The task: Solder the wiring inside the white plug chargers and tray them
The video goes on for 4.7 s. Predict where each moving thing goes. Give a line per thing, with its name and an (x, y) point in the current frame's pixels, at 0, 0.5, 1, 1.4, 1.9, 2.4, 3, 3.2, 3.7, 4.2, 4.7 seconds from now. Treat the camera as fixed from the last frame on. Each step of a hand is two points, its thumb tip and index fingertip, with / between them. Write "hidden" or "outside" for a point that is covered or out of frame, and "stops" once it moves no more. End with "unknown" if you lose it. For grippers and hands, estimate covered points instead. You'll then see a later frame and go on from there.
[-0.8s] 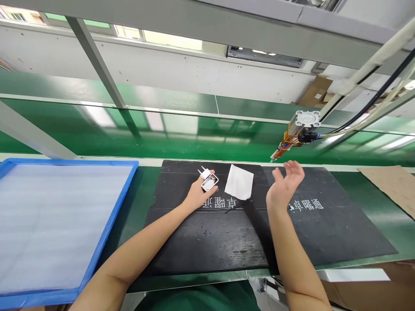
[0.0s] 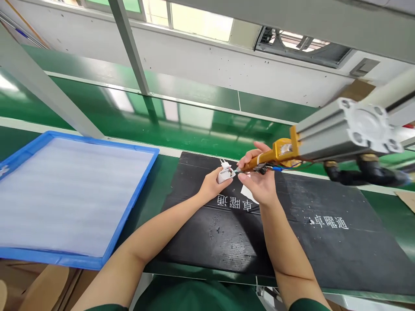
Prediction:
white plug charger: (225, 173) (225, 174) (225, 174) (229, 180) (228, 180) (227, 175) (229, 179) (230, 180) (232, 184) (237, 190) (237, 193)
gold and silver pneumatic dispensing gun: (302, 143) (301, 150) (296, 156) (302, 173) (298, 175) (288, 176) (340, 166) (322, 152) stops
left hand: (232, 180)/(230, 170) (233, 180)/(231, 172) (232, 180)/(228, 173) (237, 188)/(234, 178) (239, 190)/(233, 179) (235, 184)/(231, 174) (234, 187)/(233, 179) (234, 188)/(233, 180) (238, 192)/(236, 183) (243, 202)/(240, 192) (243, 204)/(240, 194)
right hand: (239, 172)/(252, 146) (240, 171)/(252, 153) (240, 180)/(254, 151) (237, 191)/(246, 164) (239, 191)/(248, 168) (247, 193)/(252, 164) (282, 191)/(301, 169) (280, 200)/(290, 183) (256, 215)/(249, 212) (262, 198)/(266, 195) (259, 198)/(265, 196)

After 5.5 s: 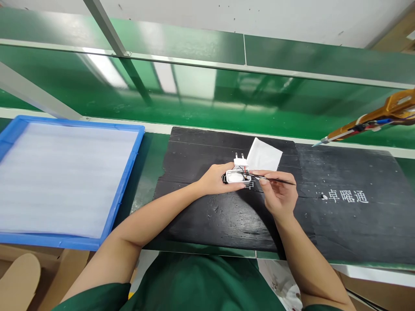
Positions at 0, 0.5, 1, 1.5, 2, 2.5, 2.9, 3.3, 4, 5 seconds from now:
black tweezers: (271, 179) (269, 180) (271, 178) (271, 177) (270, 177) (271, 176) (270, 177) (266, 178) (269, 179) (247, 192)
left hand: (244, 186)/(240, 173) (244, 187)/(241, 174) (244, 186)/(238, 176) (244, 187)/(237, 176) (244, 185)/(239, 175) (244, 186)/(239, 175) (244, 186)/(241, 172) (244, 185)/(241, 172) (242, 184)/(239, 173) (239, 172)/(238, 163)
right hand: (260, 179)/(266, 177) (258, 181)/(263, 178) (262, 178)/(268, 175) (262, 178)/(268, 175) (261, 178)/(266, 175) (262, 178)/(269, 175) (261, 179)/(267, 175) (259, 180)/(264, 176) (262, 181)/(268, 177) (238, 181)/(234, 173)

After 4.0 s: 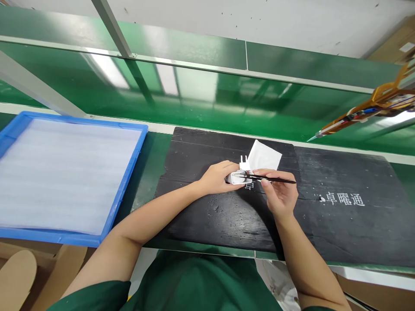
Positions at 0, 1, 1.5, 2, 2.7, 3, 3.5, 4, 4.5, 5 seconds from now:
white plug charger: (241, 175) (232, 169) (238, 172) (226, 178) (226, 182) (227, 185) (226, 184) (226, 184) (227, 185) (223, 176)
black tweezers: (269, 179) (248, 191) (239, 197) stops
left hand: (243, 184)/(240, 174) (240, 172)/(239, 164) (241, 182)/(248, 163) (231, 183)/(246, 157) (226, 187)/(243, 165) (231, 190)/(239, 177) (233, 189)/(234, 180) (232, 188)/(232, 178) (233, 188)/(230, 177) (226, 178)/(224, 168)
right hand: (262, 181)/(269, 177) (238, 181)/(235, 174) (240, 180)/(240, 170) (225, 189)/(225, 179) (223, 190)/(226, 184) (225, 188)/(226, 182) (228, 188)/(225, 182) (227, 188)/(226, 181) (228, 188)/(226, 181) (230, 187)/(227, 175)

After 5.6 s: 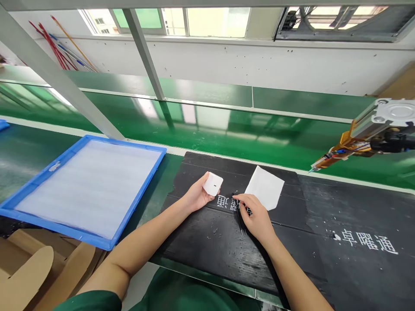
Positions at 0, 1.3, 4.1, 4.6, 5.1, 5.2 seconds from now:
white plug charger: (213, 184) (189, 163) (191, 175) (195, 165) stops
left hand: (208, 173)/(218, 178) (194, 167)/(187, 155) (199, 169)/(202, 160) (197, 170)/(196, 164) stops
right hand: (242, 202)/(233, 198) (243, 209)/(230, 202) (252, 182)/(247, 170) (247, 183)/(245, 177) unknown

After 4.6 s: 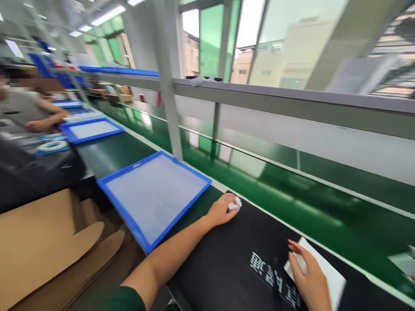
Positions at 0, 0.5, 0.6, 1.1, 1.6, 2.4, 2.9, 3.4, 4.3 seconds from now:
white plug charger: (386, 247) (386, 247) (386, 247) (386, 247) (386, 247) (386, 247) (269, 220) (259, 236) (252, 229)
left hand: (235, 210)/(235, 204) (235, 208)/(236, 204) (233, 208)/(235, 204) (233, 207)/(233, 202) (233, 203)/(232, 204) (235, 208)/(237, 195) (244, 216)/(246, 199) (257, 242)/(262, 222) (254, 237)/(256, 226)

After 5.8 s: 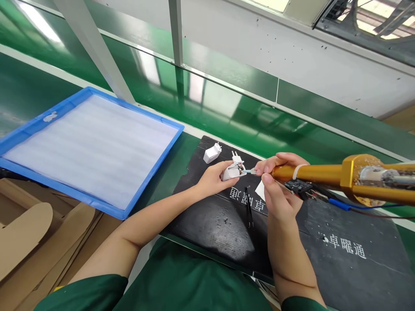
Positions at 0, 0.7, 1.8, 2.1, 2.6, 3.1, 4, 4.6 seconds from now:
white plug charger: (233, 169) (240, 177) (229, 166) (228, 168) (223, 173) (227, 175) (225, 172) (225, 167)
gold and silver pneumatic dispensing gun: (363, 179) (365, 207) (364, 194) (378, 165) (376, 154) (376, 156) (372, 150) (372, 146)
left hand: (237, 178)/(240, 165) (243, 189)/(245, 173) (232, 173)/(230, 164) (231, 171)/(229, 164) (231, 177)/(229, 169) (228, 174)/(234, 163) (228, 178)/(230, 170) (227, 171)/(228, 158)
right hand: (263, 173)/(278, 158) (252, 196)/(274, 169) (273, 192)/(276, 166) (272, 174)/(284, 158) (275, 168)/(287, 152) (274, 170)/(286, 152) (277, 167)/(286, 156) (280, 166)/(284, 154)

